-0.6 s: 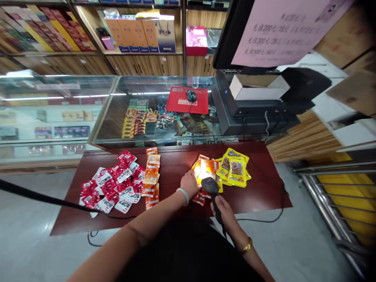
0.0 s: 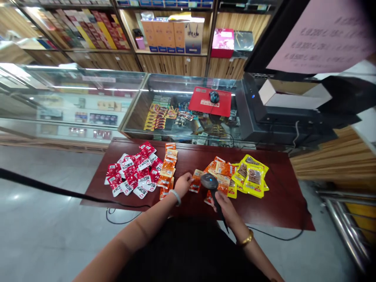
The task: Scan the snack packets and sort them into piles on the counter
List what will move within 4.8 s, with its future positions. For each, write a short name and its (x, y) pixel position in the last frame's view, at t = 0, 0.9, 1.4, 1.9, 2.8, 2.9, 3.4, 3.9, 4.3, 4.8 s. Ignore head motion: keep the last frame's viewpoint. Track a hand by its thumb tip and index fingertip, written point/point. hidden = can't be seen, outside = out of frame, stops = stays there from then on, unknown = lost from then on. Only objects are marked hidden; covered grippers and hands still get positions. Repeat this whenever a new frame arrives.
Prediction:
black handheld barcode scanner: (210, 184) (208, 181) (231, 189) (216, 183) (217, 185) (223, 187) (224, 184) (200, 178) (207, 182) (230, 186)
orange snack packet: (196, 181) (183, 168) (181, 168) (181, 168) hidden hidden hidden hidden hidden hidden
orange snack packet: hidden hidden (225, 168) (204, 164) (183, 164) (183, 164) (183, 164) hidden hidden hidden
orange snack packet: hidden hidden hidden (217, 165) (217, 165) (217, 165) (214, 163) (189, 162) (178, 158) (184, 154)
left hand: (194, 180)/(192, 181) (186, 171)/(187, 165) (224, 169)/(225, 162) (202, 165)/(200, 167) (208, 167)/(204, 164) (217, 169)/(210, 164) (210, 163)/(209, 167) (186, 162)/(185, 168) (174, 163)/(171, 158) (210, 173)/(207, 167)
right hand: (216, 192)/(214, 199) (213, 190)/(211, 198) (237, 199)/(233, 205) (223, 193)/(219, 198) (223, 195)/(219, 202) (229, 197)/(224, 202) (230, 193)/(226, 200) (205, 186)/(204, 191) (213, 191)/(210, 196) (236, 196)/(233, 202)

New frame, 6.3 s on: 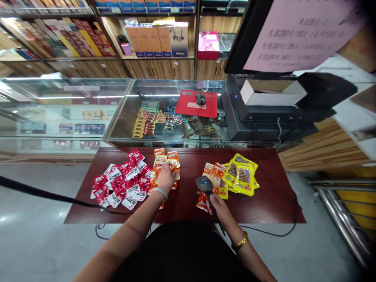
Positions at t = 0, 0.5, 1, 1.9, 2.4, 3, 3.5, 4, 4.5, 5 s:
black handheld barcode scanner: (205, 186) (222, 187) (196, 181) (203, 187) (227, 193) (197, 190) (183, 194) (197, 193) (222, 194) (207, 185)
orange snack packet: hidden (208, 180) (189, 180) (171, 168) hidden hidden hidden hidden hidden hidden
orange snack packet: hidden hidden hidden (208, 173) (213, 177) (185, 172) (157, 178) (161, 175) hidden hidden
orange snack packet: hidden hidden (212, 170) (212, 170) (212, 170) (212, 170) (212, 170) (212, 170) (212, 170) (196, 177)
left hand: (176, 171)/(173, 167) (204, 181)/(202, 183) (184, 180)/(183, 181) (175, 174)/(172, 169) (213, 173)/(208, 166) (182, 175)/(180, 174) (165, 193)/(162, 192) (175, 188)/(173, 183) (209, 176)/(203, 171) (194, 183)/(191, 180)
right hand: (211, 195)/(209, 202) (227, 196)/(225, 203) (203, 188)/(202, 193) (209, 196)/(207, 203) (234, 203)/(229, 207) (205, 199)/(203, 203) (188, 201)/(187, 202) (203, 202)/(202, 206) (228, 204)/(225, 208) (214, 194)/(212, 198)

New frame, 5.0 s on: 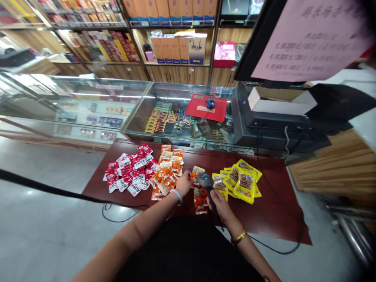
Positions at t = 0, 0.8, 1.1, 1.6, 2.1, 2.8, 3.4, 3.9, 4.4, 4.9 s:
black handheld barcode scanner: (206, 183) (188, 183) (204, 186) (210, 192) (187, 186) (199, 187) (214, 193) (184, 191) (172, 186) (178, 187)
orange snack packet: (197, 175) (160, 174) hidden hidden hidden hidden hidden hidden hidden hidden
orange snack packet: (201, 196) (201, 196) (201, 196) (200, 180) (179, 173) (165, 160) hidden hidden hidden hidden
orange snack packet: (200, 206) (200, 206) (200, 206) (200, 206) (200, 206) (200, 206) (195, 192) (174, 176) (165, 176) (165, 175)
left hand: (194, 180)/(191, 177) (164, 174)/(159, 169) (190, 183)/(191, 176) (198, 177)/(198, 179) (179, 172)/(180, 176) (172, 161)/(171, 156) (193, 188)/(193, 187) (171, 174)/(169, 175) (160, 171)/(159, 171) (160, 167)/(157, 162)
right hand: (211, 191)/(209, 196) (192, 191)/(192, 197) (208, 195)/(207, 201) (215, 203)/(213, 208) (193, 194)/(190, 196) (204, 197)/(202, 202) (220, 202)/(219, 210) (191, 199)/(189, 196) (176, 195)/(176, 192) (179, 197)/(179, 196)

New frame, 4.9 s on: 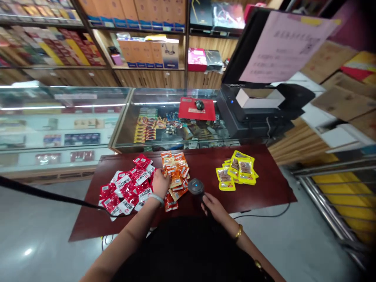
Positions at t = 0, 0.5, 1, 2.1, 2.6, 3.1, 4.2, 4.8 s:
black handheld barcode scanner: (196, 188) (231, 185) (245, 183) (219, 168) (234, 172) (247, 175) (224, 176) (246, 177)
yellow snack packet: (225, 179) (225, 179) (224, 182) (197, 160) stops
yellow snack packet: hidden hidden hidden (233, 168) (233, 168) (235, 170) (197, 174) (203, 173)
left hand: (169, 175)/(164, 171) (214, 182)/(212, 173) (225, 182)/(219, 171) (194, 159)/(191, 149) (224, 162)/(221, 163) (234, 168)/(233, 169) (194, 181)/(188, 177) (200, 174)/(195, 170)
right hand: (203, 196)/(199, 197) (240, 193)/(234, 197) (255, 189)/(246, 192) (227, 174)/(225, 180) (242, 178)/(239, 185) (255, 182)/(250, 188) (233, 183)/(231, 189) (256, 184)/(249, 188)

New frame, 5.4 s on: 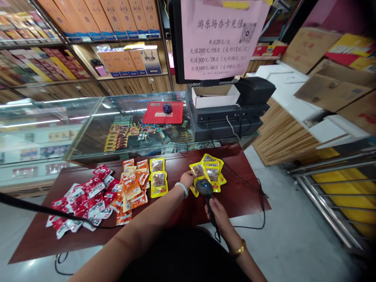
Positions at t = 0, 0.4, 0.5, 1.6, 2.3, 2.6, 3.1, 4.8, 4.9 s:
black handheld barcode scanner: (205, 189) (190, 188) (185, 189) (198, 196) (181, 196) (169, 198) (183, 189) (172, 185) (174, 185)
yellow snack packet: (199, 172) (179, 189) (176, 190) (151, 203) stops
yellow snack packet: (196, 187) (196, 187) (196, 187) (193, 179) (172, 198) (156, 199) (155, 174) hidden hidden
yellow snack packet: hidden (198, 174) (198, 174) (198, 174) (198, 174) (198, 174) (198, 174) (158, 183) (155, 177)
left hand: (198, 175)/(197, 177) (177, 189)/(173, 193) (174, 191)/(170, 195) (191, 180)/(186, 174) (168, 188)/(169, 186) (156, 191)/(158, 188) (166, 170)/(165, 166) (156, 178)/(156, 172) (153, 174)/(153, 168)
right hand: (211, 199)/(207, 200) (194, 198)/(194, 202) (190, 199)/(191, 204) (204, 206)/(201, 207) (187, 204)/(185, 205) (175, 205)/(174, 206) (188, 197)/(189, 201) (177, 193)/(179, 198) (179, 193)/(181, 198)

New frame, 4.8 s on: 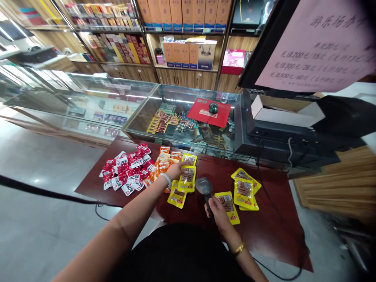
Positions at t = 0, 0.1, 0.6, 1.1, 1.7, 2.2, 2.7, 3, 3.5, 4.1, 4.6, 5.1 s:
black handheld barcode scanner: (204, 187) (205, 188) (228, 203) (234, 205) (217, 196) (238, 203) (245, 206) (236, 197) (222, 194) (245, 208) (249, 215) (224, 198)
yellow snack packet: (187, 178) (186, 171) (187, 164) stops
yellow snack packet: (227, 207) (227, 207) (227, 207) (221, 198) (199, 191) (200, 187) (200, 187) (200, 187) hidden hidden hidden hidden
yellow snack packet: (244, 192) (244, 192) (244, 192) (244, 192) (244, 192) (244, 192) (239, 189) (216, 192) (203, 189) (210, 194) stops
yellow snack packet: (247, 179) (247, 179) (247, 179) (247, 179) (247, 179) (247, 179) (247, 179) (247, 179) (247, 179) (248, 179) (239, 181) (217, 175)
left hand: (187, 173)/(188, 166) (185, 167)/(185, 161) (217, 192)/(216, 185) (215, 187)/(215, 187) (197, 179)/(199, 179) (232, 185)/(227, 188) (236, 193)/(232, 190) (217, 195)/(212, 192) (199, 192)/(198, 191) (235, 182)/(238, 177) (239, 185)/(237, 176) (216, 176)/(214, 173)
right hand: (209, 198)/(207, 203) (210, 200)/(208, 204) (234, 215)/(228, 218) (240, 219)/(233, 219) (223, 209)/(218, 210) (244, 216)/(236, 216) (252, 219)/(242, 219) (241, 209)/(235, 212) (229, 205)/(225, 214) (252, 222)/(242, 220) (256, 231)/(245, 226) (232, 211)/(224, 209)

